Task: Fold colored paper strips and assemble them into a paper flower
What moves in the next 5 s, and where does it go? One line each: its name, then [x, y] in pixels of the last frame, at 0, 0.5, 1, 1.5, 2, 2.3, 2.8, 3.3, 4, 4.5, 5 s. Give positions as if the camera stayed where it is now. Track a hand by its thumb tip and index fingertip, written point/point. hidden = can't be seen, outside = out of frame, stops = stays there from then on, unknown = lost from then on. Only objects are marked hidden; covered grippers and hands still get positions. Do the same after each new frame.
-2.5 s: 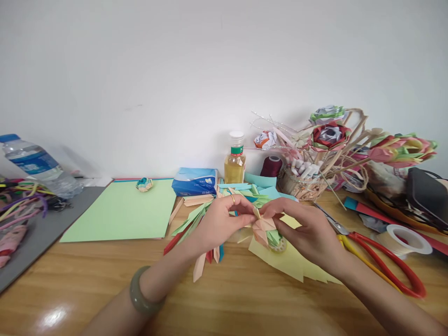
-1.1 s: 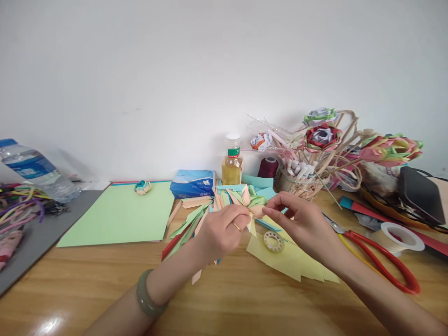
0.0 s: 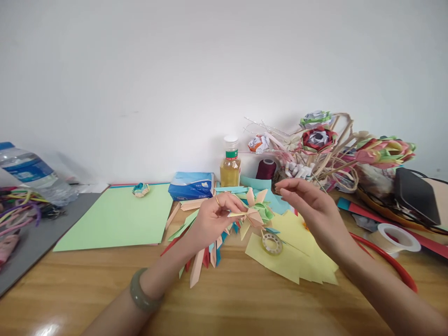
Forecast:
peach, green and yellow folded paper flower: [256, 214] [257, 228] [253, 224] [253, 222] [254, 225] [255, 225] [255, 225] [255, 227] [256, 226] [257, 239] [256, 247]
left hand: [244, 216]/[238, 218] [244, 215]/[248, 217] [248, 217]/[254, 209] [247, 218]/[250, 210] [249, 218]/[251, 217] [249, 219]/[252, 217] [248, 221]/[254, 230] [248, 222]/[255, 234] [249, 222]/[259, 232] [257, 228]/[256, 228] [260, 231]/[252, 229]
right hand: [281, 190]/[277, 192] [258, 213]/[256, 217] [259, 217]/[251, 213] [259, 219]/[258, 217] [259, 217]/[260, 218] [259, 219]/[263, 221] [264, 223]/[266, 228] [261, 225]/[263, 227] [260, 225]/[264, 229] [262, 231]/[264, 230] [256, 231]/[262, 234]

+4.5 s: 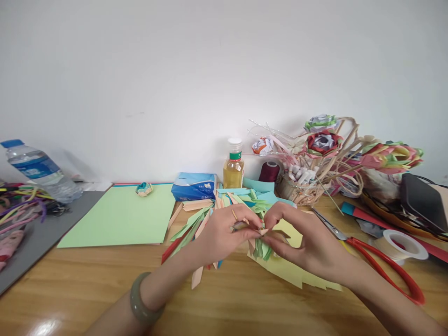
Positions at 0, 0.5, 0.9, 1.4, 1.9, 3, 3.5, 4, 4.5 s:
peach, green and yellow folded paper flower: [261, 242] [259, 250] [260, 244] [259, 244] [256, 242] [259, 241] [252, 210] stops
left hand: [260, 231]/[260, 230] [264, 234]/[256, 231] [260, 230]/[252, 231] [259, 231]/[252, 229] [259, 229]/[251, 226] [255, 217]/[255, 217] [250, 215]/[254, 219] [248, 215]/[251, 220] [246, 210]/[244, 213]
right hand: [266, 234]/[268, 233] [260, 234]/[266, 237] [258, 228]/[264, 230] [255, 229]/[260, 231] [255, 227]/[260, 234] [267, 224]/[261, 230] [259, 216]/[261, 223] [257, 216]/[267, 230] [258, 214]/[268, 228]

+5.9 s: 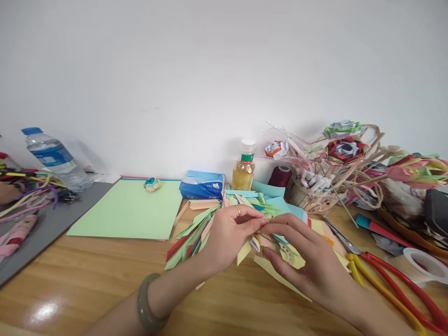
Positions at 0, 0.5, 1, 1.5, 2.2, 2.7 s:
peach, green and yellow folded paper flower: [260, 238] [262, 238] [264, 235] [274, 239] [278, 237] [269, 246]
left hand: [267, 218]/[266, 218] [267, 219]/[267, 221] [268, 218]/[266, 218] [274, 233]/[276, 234] [269, 227]/[266, 228] [273, 226]/[270, 223]
right hand: [268, 247]/[259, 234] [270, 249]/[261, 246] [286, 241]/[269, 237] [277, 236]/[275, 230] [296, 226]/[290, 225] [281, 225]/[277, 231]

